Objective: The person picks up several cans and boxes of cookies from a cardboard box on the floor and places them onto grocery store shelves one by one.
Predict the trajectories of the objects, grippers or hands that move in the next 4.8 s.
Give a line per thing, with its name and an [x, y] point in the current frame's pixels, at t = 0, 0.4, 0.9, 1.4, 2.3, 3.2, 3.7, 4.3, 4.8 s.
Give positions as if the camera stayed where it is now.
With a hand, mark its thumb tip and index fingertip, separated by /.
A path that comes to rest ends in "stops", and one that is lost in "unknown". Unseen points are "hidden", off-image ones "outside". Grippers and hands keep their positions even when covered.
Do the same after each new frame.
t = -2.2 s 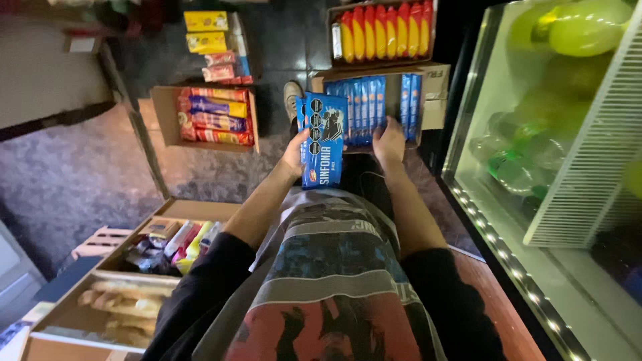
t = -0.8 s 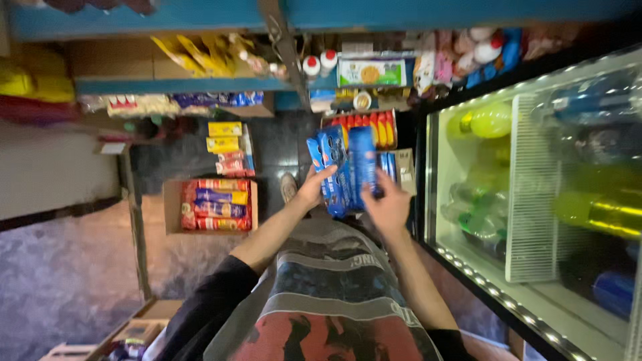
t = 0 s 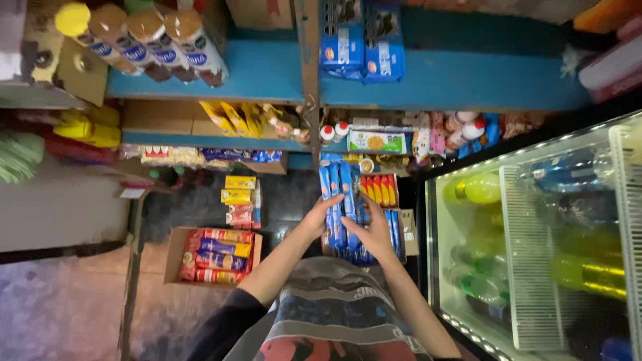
blue Sinfonia cookie pack: [349, 204] [401, 136] [381, 37] [375, 44] [377, 37] stops
blue Sinfonia cookie pack: [337, 204] [325, 204] [326, 226] [312, 233] [318, 222] [357, 183] [369, 43] [352, 30] [335, 28]
blue Sinfonia cookie pack: [327, 204] [309, 203] [313, 222] [301, 230] [303, 222] [306, 209] [305, 219] [298, 224] [303, 218]
left hand: [348, 191]/[344, 186] [327, 187]/[329, 184] [325, 210]/[337, 201] [312, 216]/[323, 211] [316, 207]/[326, 204] [317, 198]/[309, 194] [323, 202]/[315, 194] [315, 211]/[308, 201] [312, 196]/[318, 197]
right hand: [340, 219]/[361, 192] [395, 144]/[402, 123] [364, 51]/[389, 33] [366, 85]/[380, 43] [366, 100]/[381, 70] [368, 193]/[359, 182] [357, 67]/[387, 41] [340, 37]/[354, 12] [344, 56]/[358, 49]

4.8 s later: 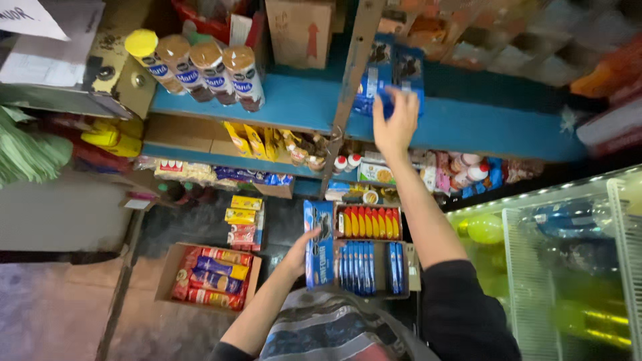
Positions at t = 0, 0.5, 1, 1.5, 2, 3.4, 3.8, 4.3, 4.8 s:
blue Sinfonia cookie pack: [319, 244] [330, 233] [387, 190] [431, 89] [411, 74] hidden hidden hidden hidden
blue Sinfonia cookie pack: [400, 268] [400, 268] [400, 268] [400, 268] [400, 268] [397, 255] [389, 261] [385, 261] [347, 240]
blue Sinfonia cookie pack: [393, 268] [393, 268] [393, 268] [393, 268] [393, 268] [390, 253] [382, 260] [373, 260] [326, 236]
left hand: [331, 222]/[333, 224] [323, 218]/[336, 224] [333, 221]/[350, 217] [323, 231]/[335, 224] [321, 232]/[334, 227] [391, 302]/[394, 300] [368, 287]/[374, 285] [381, 271]/[364, 245] [332, 224]/[353, 230]
right hand: [373, 99]/[385, 94] [362, 233]/[342, 248] [384, 215]/[390, 204] [449, 105]/[444, 104] [422, 85]/[425, 92] [395, 266]/[396, 256] [379, 283]/[395, 268] [375, 278]/[392, 274] [396, 244]/[387, 240]

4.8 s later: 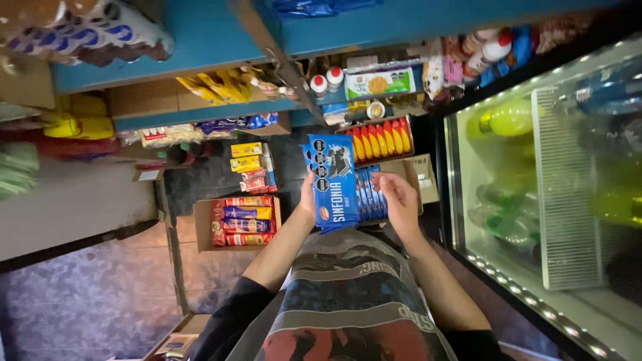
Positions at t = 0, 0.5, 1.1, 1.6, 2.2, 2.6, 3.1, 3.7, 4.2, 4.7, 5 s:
blue Sinfonia cookie pack: [333, 179] [344, 176] [350, 173] [374, 89] outside outside outside stops
blue Sinfonia cookie pack: [311, 180] [331, 178] [317, 179] [297, 192] [296, 206] [286, 209] [311, 178] [391, 57] outside outside hidden
left hand: [314, 166]/[342, 165] [356, 169]/[344, 147] [337, 171]/[339, 143] [289, 193]/[319, 187] [283, 185]/[317, 180] [274, 185]/[309, 181] [311, 156]/[316, 161] [329, 161]/[335, 156] [305, 182]/[314, 179] [310, 191]/[318, 186] [344, 195]/[346, 196]
right hand: [381, 179]/[372, 175] [344, 191]/[351, 158] [370, 177]/[349, 152] [385, 109]/[392, 74] outside outside [341, 148]/[340, 153] [390, 84]/[404, 70] outside outside [419, 110]/[416, 113]

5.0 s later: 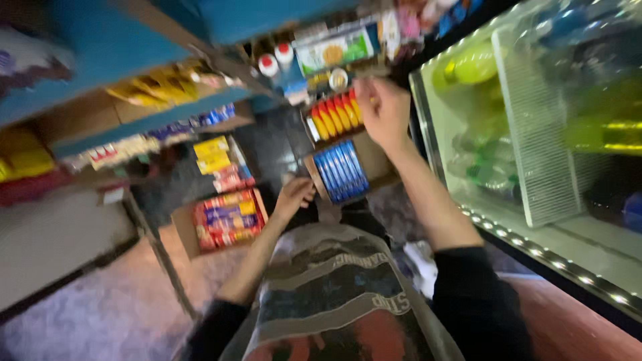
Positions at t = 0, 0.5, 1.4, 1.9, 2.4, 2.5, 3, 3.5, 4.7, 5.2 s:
blue Sinfonia cookie pack: [356, 166] [355, 162] [352, 164] [365, 163] [326, 169] [322, 168] [331, 149] [368, 80] outside outside
blue Sinfonia cookie pack: [350, 168] [349, 163] [344, 165] [349, 165] [321, 167] [318, 165] [292, 157] [288, 148] [281, 170] [285, 162]
left hand: [310, 182]/[313, 182] [361, 169]/[353, 166] [354, 163]/[343, 168] [367, 171]/[351, 166] [330, 175]/[322, 157] [323, 170]/[314, 152] [280, 150]/[284, 139] [272, 143]/[276, 132] [260, 165]/[273, 152] [277, 158]/[280, 149]
right hand: [357, 86]/[357, 88] [407, 188]/[405, 183] [427, 192]/[424, 186] [399, 176]/[395, 171] [337, 171]/[337, 163] [326, 176]/[331, 166] [342, 149]/[340, 148] [381, 84]/[375, 79] outside [275, 101]/[285, 108]

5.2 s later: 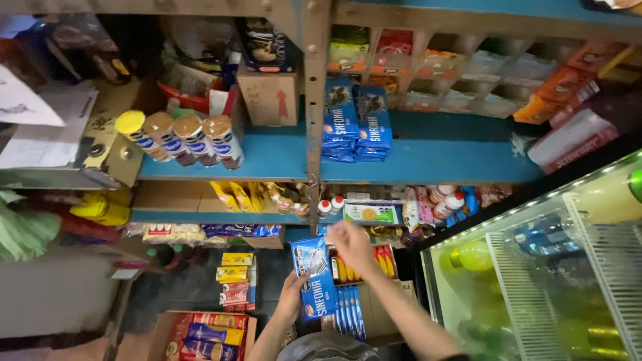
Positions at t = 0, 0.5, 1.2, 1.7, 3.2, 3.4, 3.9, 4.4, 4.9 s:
blue Sinfonia cookie pack: [314, 278] [349, 261] [399, 120] [388, 113] stops
blue Sinfonia cookie pack: [357, 311] [357, 311] [357, 311] [357, 311] [352, 312] [356, 313] [364, 313] [349, 282] [367, 257]
blue Sinfonia cookie pack: [351, 311] [351, 311] [351, 311] [351, 311] [345, 314] [348, 314] [349, 314] [333, 281] [330, 268]
blue Sinfonia cookie pack: [346, 312] [346, 312] [346, 312] [346, 312] [339, 314] [342, 314] [344, 312] [329, 281] [327, 271]
left hand: [310, 272]/[312, 268] [337, 267]/[335, 256] [343, 304]/[346, 303] [330, 308]/[332, 305] [355, 320]/[333, 305] [359, 318]/[337, 306] [363, 318]/[342, 300] [342, 274]/[341, 269] [326, 256]/[324, 254]
right hand: [331, 226]/[334, 234] [348, 285]/[348, 278] [392, 130]/[390, 132] [389, 133]/[399, 138] outside outside/[420, 360] [396, 329]/[395, 323] [356, 293]/[362, 284] [377, 263]/[376, 258]

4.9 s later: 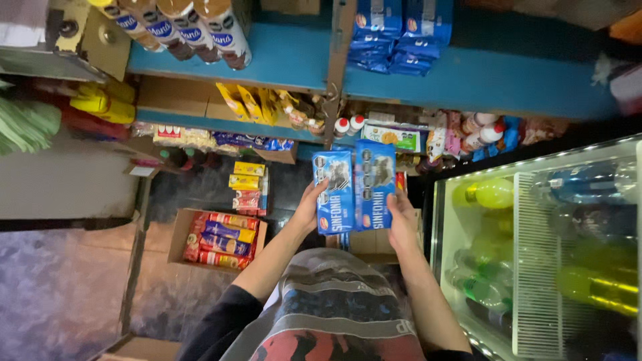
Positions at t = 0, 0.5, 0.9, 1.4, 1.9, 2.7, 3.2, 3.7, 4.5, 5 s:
blue Sinfonia cookie pack: [374, 186] [439, 54] outside stops
blue Sinfonia cookie pack: [334, 192] [329, 203] [319, 211] [317, 208] [324, 195] [429, 126] outside outside outside outside
blue Sinfonia cookie pack: [330, 195] [332, 207] [323, 214] [321, 211] [328, 198] [322, 195] [319, 204] [319, 204] [326, 200] [385, 140]
left hand: [331, 180]/[330, 176] [325, 190]/[326, 184] [315, 197]/[318, 193] [306, 195]/[317, 193] [305, 176]/[322, 175] [307, 181]/[316, 178] [306, 189]/[314, 186] [306, 190]/[313, 189] [317, 186]/[320, 180] [308, 186]/[324, 181]
right hand: [384, 193]/[384, 187] [447, 75]/[458, 57] outside outside [346, 178]/[349, 172] [442, 121]/[443, 122] outside outside [328, 215]/[332, 207] [379, 159]/[391, 148]

